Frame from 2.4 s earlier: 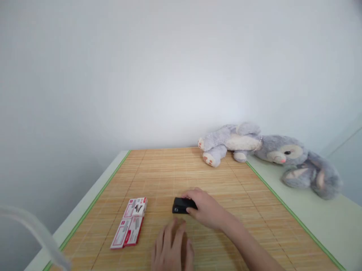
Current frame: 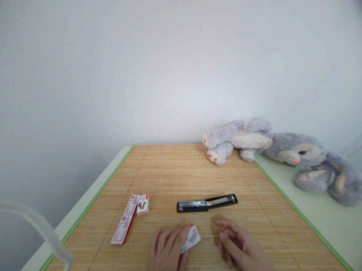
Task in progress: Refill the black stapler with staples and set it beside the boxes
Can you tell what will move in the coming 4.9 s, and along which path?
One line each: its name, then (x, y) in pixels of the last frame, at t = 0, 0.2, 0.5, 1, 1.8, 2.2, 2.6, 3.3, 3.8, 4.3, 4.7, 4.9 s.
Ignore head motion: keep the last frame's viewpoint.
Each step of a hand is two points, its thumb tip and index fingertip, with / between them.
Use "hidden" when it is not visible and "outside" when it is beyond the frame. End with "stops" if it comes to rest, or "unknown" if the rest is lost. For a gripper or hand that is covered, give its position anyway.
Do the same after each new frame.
black stapler: (206, 204) (206, 204) (206, 204) (206, 204) (206, 204) (206, 204) (206, 204) (206, 204) (206, 204) (212, 221) stops
red and white sliding staple box: (191, 239) (207, 235) (207, 235) (208, 233) (191, 234) (200, 233) (205, 233) (203, 235) (203, 240) stops
strip of silver staples: hidden hidden hidden hidden hidden (204, 235) (209, 230) (209, 230) (203, 233) (196, 220) stops
left hand: (184, 248)/(191, 225) (199, 246)/(203, 213) (197, 248)/(200, 221) (185, 242)/(191, 226) (186, 242)/(191, 227) (185, 243)/(191, 226) (185, 244)/(191, 227) (194, 252)/(196, 226) (181, 214)/(182, 203) (187, 230)/(189, 216) stops
right hand: (221, 230)/(215, 228) (219, 226)/(218, 241) (221, 231)/(219, 237) (221, 245)/(212, 226) (199, 231)/(201, 238) (208, 232)/(210, 237) (220, 239)/(216, 229) (216, 247)/(210, 236) (201, 236)/(195, 237) (199, 222)/(195, 221) (205, 224)/(204, 221) (203, 228)/(202, 225)

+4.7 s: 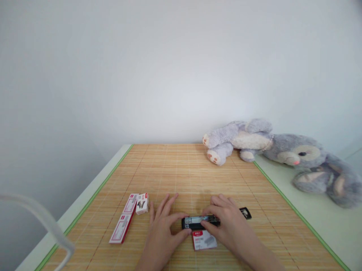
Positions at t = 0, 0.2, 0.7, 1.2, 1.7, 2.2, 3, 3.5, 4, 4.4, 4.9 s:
black stapler: (210, 221) (210, 222) (215, 220) (214, 219) (200, 219) (196, 220) (214, 211) (211, 221) (207, 222) stops
red and white sliding staple box: (204, 240) (204, 240) (204, 240) (204, 240) (204, 240) (204, 240) (192, 229) (188, 231) (196, 232) stops
white staple box with pink border: (120, 229) (120, 229) (120, 229) (120, 229) (120, 229) (120, 229) (120, 229) (120, 229) (120, 229) (120, 229) (130, 213)
left hand: (186, 229)/(189, 216) (187, 229)/(189, 216) (186, 229)/(188, 216) (187, 229)/(188, 217) (187, 229)/(188, 216) (187, 229)/(189, 217) (190, 241)/(196, 212) (190, 251)/(189, 219) (204, 258)/(202, 220) (205, 255)/(201, 219) (142, 212)/(136, 197)
right hand: (205, 224)/(203, 221) (202, 228)/(201, 225) (236, 219)/(229, 201) (237, 215)/(233, 205) (204, 218)/(200, 209) (196, 228)/(190, 219) (216, 215)/(222, 218) (220, 246)/(212, 220) (211, 247)/(207, 222) (212, 247)/(208, 222) (214, 248)/(211, 216)

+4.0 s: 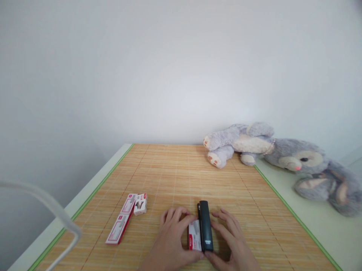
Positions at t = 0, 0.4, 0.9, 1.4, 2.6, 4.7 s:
white staple box with pink border: (117, 230) (117, 230) (128, 213) (158, 230) (195, 235) hidden
white staple box with pink border: (128, 203) (128, 203) (128, 203) (128, 203) (128, 203) (195, 234)
left hand: (201, 262)/(200, 223) (203, 260)/(200, 222) (140, 213)/(135, 197) (163, 224)/(154, 211) (193, 231)/(193, 231) (187, 228)/(185, 226)
right hand: (209, 252)/(206, 225) (210, 251)/(207, 225) (213, 253)/(210, 219) (212, 252)/(209, 219) (210, 253)/(206, 229) (208, 258)/(205, 227)

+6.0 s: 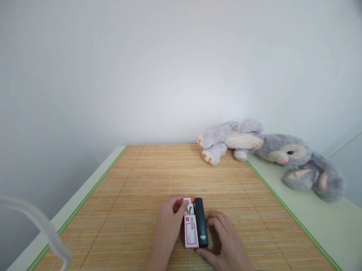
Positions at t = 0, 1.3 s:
black stapler: (201, 221) (221, 212)
white staple box with pink border: (191, 231) (213, 216)
small white box with staple remover picture: (189, 206) (207, 200)
left hand: (187, 200)/(188, 199) (212, 216)/(200, 202)
right hand: (201, 250)/(205, 232) (222, 233)/(218, 227)

